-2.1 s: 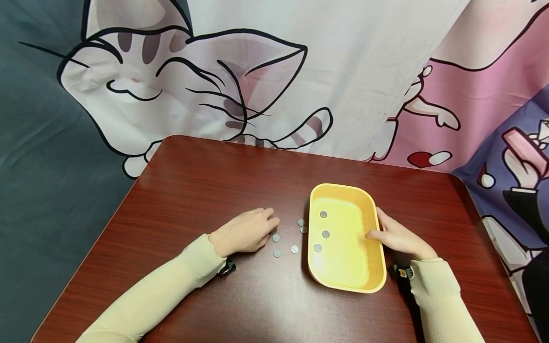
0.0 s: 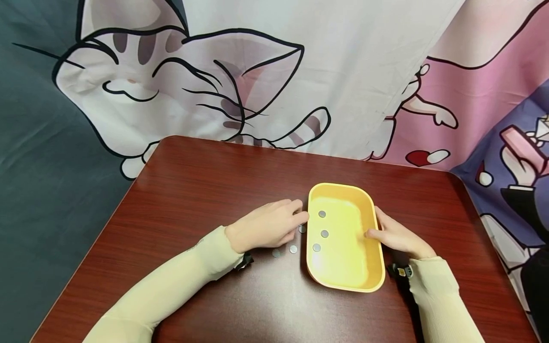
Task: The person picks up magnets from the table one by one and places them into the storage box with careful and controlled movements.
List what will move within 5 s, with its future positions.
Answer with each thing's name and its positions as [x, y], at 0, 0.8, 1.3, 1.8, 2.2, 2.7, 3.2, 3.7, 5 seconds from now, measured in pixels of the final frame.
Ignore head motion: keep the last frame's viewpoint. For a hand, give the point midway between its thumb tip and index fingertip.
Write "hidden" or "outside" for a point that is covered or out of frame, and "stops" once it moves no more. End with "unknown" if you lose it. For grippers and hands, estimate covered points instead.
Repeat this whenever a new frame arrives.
left hand: [295, 224] [325, 236] [337, 242] [342, 250] [341, 255] [341, 258] [339, 259] [339, 259] [348, 262]

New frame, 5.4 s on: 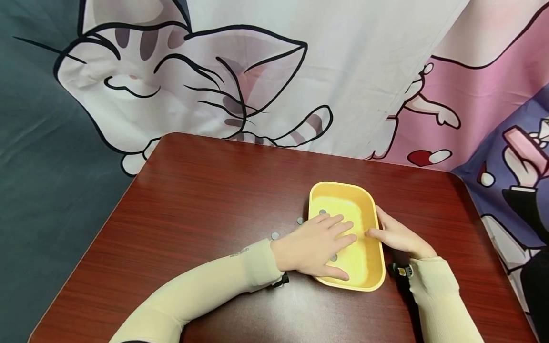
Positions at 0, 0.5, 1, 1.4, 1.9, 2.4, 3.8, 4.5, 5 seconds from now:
left hand: [352, 257] [333, 250] [305, 238] [289, 239] [275, 245] [273, 251] [280, 249] [290, 243] [305, 239]

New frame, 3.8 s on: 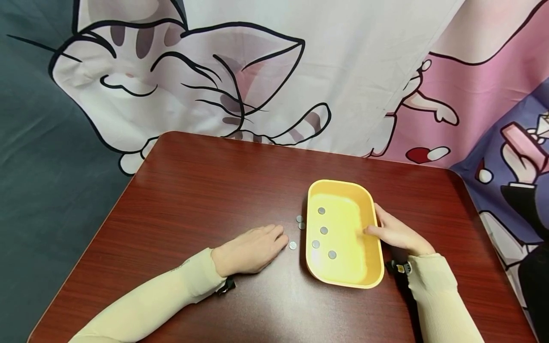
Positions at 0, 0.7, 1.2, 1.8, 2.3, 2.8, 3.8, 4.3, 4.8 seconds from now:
left hand: [279, 247] [288, 242] [304, 237] [326, 245] [332, 254] stops

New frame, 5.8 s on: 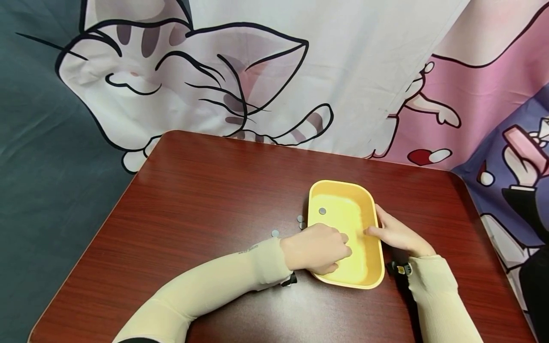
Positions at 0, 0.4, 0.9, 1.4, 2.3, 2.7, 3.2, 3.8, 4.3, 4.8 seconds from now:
left hand: [336, 261] [345, 265] [346, 259] [320, 246] [284, 234] [279, 233] [279, 232] [275, 232] stops

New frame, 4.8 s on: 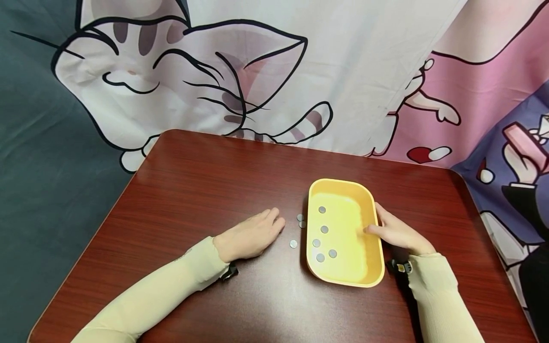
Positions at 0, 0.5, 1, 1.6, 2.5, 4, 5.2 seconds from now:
left hand: [274, 229] [278, 224] [292, 218] [317, 219] [344, 233] [340, 246] [342, 243]

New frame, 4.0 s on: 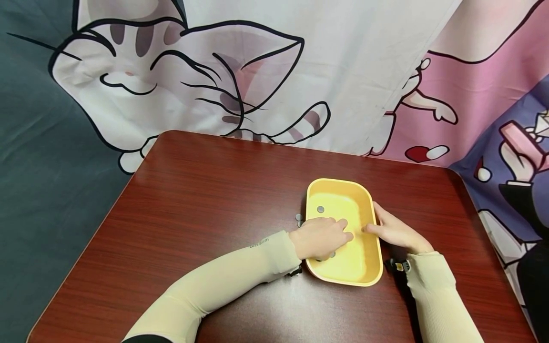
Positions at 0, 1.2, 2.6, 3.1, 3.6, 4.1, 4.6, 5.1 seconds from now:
left hand: [338, 245] [340, 243] [341, 245] [317, 237] [300, 237] [296, 242] [292, 249] [291, 247]

